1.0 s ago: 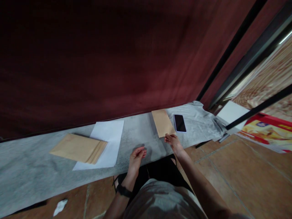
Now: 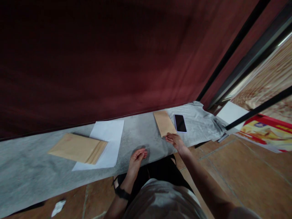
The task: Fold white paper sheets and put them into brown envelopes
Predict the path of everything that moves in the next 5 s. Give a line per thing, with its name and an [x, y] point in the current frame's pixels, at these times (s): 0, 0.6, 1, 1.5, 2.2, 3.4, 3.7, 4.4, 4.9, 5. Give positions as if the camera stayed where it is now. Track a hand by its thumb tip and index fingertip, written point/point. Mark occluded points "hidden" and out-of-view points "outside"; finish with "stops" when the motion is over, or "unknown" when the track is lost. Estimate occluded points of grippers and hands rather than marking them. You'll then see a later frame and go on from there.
white paper sheet: [109, 141] [109, 141] [109, 141] [109, 141] [109, 141] [141, 146] [144, 149] [149, 140] [142, 134] [139, 132]
left hand: [145, 152]/[145, 151] [145, 152]/[145, 152] [145, 153]/[146, 152] [132, 150]/[133, 145] [117, 152]/[119, 149] [131, 148]/[129, 144] unknown
right hand: [167, 133]/[169, 135] [168, 134]/[168, 137] [168, 137]/[168, 138] [165, 141]/[165, 141] [165, 144]/[162, 142] [153, 141]/[153, 139] [155, 140]/[155, 140] [156, 132]/[155, 131] [154, 129]/[151, 127] [154, 127]/[152, 126]

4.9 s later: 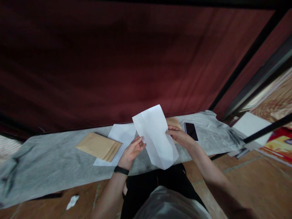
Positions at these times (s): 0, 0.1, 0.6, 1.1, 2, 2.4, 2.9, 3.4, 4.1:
white paper sheet: [155, 136] [153, 135] [150, 137] [154, 143] [154, 142] [154, 142] [154, 142] [151, 139] [152, 139]
left hand: [143, 138]/[142, 138] [141, 137]/[140, 136] [142, 146]/[142, 146] [138, 149]/[145, 144] [150, 136]/[148, 131] [155, 165]/[155, 154] [154, 164]/[157, 154] stops
right hand: [166, 133]/[163, 131] [166, 131]/[164, 130] [167, 143]/[165, 139] [172, 155]/[164, 151] [172, 161]/[163, 152] [171, 158]/[163, 151] [166, 151]/[159, 145] [152, 139]/[150, 134] [156, 154]/[155, 146]

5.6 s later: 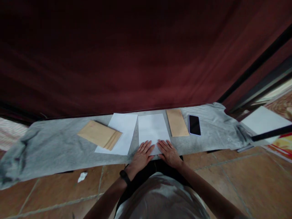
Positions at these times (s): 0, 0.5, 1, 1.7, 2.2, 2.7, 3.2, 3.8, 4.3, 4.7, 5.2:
white paper sheet: [153, 132] [153, 133] [154, 139] [153, 138] [151, 134] stops
left hand: [153, 156]/[155, 147] [142, 156]/[148, 152] [139, 159]/[146, 155] [140, 151]/[141, 151] [138, 136]/[137, 138] [138, 130]/[136, 131] [139, 130]/[137, 130] [153, 132]/[151, 125] [148, 133]/[145, 127] [145, 135]/[145, 127] [148, 134]/[145, 127]
right hand: [160, 155]/[157, 145] [170, 153]/[164, 150] [173, 156]/[166, 153] [170, 149]/[169, 149] [165, 135]/[166, 136] [163, 127]/[164, 126] [154, 130]/[154, 123] [153, 134]/[152, 127] [156, 131]/[156, 125] [145, 131]/[145, 125] [155, 129]/[156, 122]

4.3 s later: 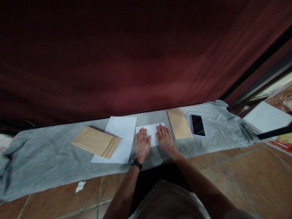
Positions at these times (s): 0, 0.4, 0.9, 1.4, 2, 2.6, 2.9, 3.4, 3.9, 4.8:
left hand: [149, 137]/[145, 130] [146, 139]/[146, 131] [149, 137]/[146, 130] [149, 137]/[146, 130] [162, 134]/[158, 127] [148, 136]/[142, 129] [152, 145]/[149, 136] [151, 149]/[150, 140] stops
right hand: [157, 134]/[157, 127] [146, 135]/[145, 128] [156, 132]/[157, 124] [157, 140]/[157, 132] [160, 142]/[158, 132] [157, 140]/[159, 132] [157, 141]/[159, 132] [149, 142]/[148, 134] [157, 136]/[159, 128] [157, 130]/[160, 124]

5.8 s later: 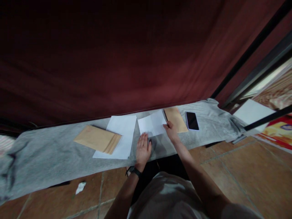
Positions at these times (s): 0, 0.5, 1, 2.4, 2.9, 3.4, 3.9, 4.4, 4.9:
white paper sheet: [153, 132] [156, 134] [154, 139] [153, 135] [154, 135] [158, 129] [154, 137] stops
left hand: [150, 143]/[147, 134] [136, 141]/[136, 135] [161, 141]/[162, 135] [145, 135]/[144, 129] [146, 135]/[144, 131] unknown

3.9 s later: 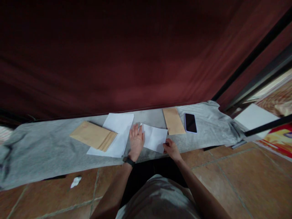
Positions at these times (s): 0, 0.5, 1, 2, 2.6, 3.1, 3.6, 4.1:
left hand: [147, 135]/[145, 128] [156, 136]/[155, 129] [151, 133]/[149, 127] [150, 138]/[149, 130] [149, 137]/[149, 130] [149, 139]/[148, 131] [154, 137]/[155, 130] [145, 131]/[143, 124]
right hand: [163, 145]/[163, 143] [163, 145]/[163, 144] [164, 145]/[163, 144] [163, 141]/[162, 141] [153, 139]/[155, 132] [159, 133]/[158, 129] [156, 142]/[156, 135] [155, 143]/[157, 135]

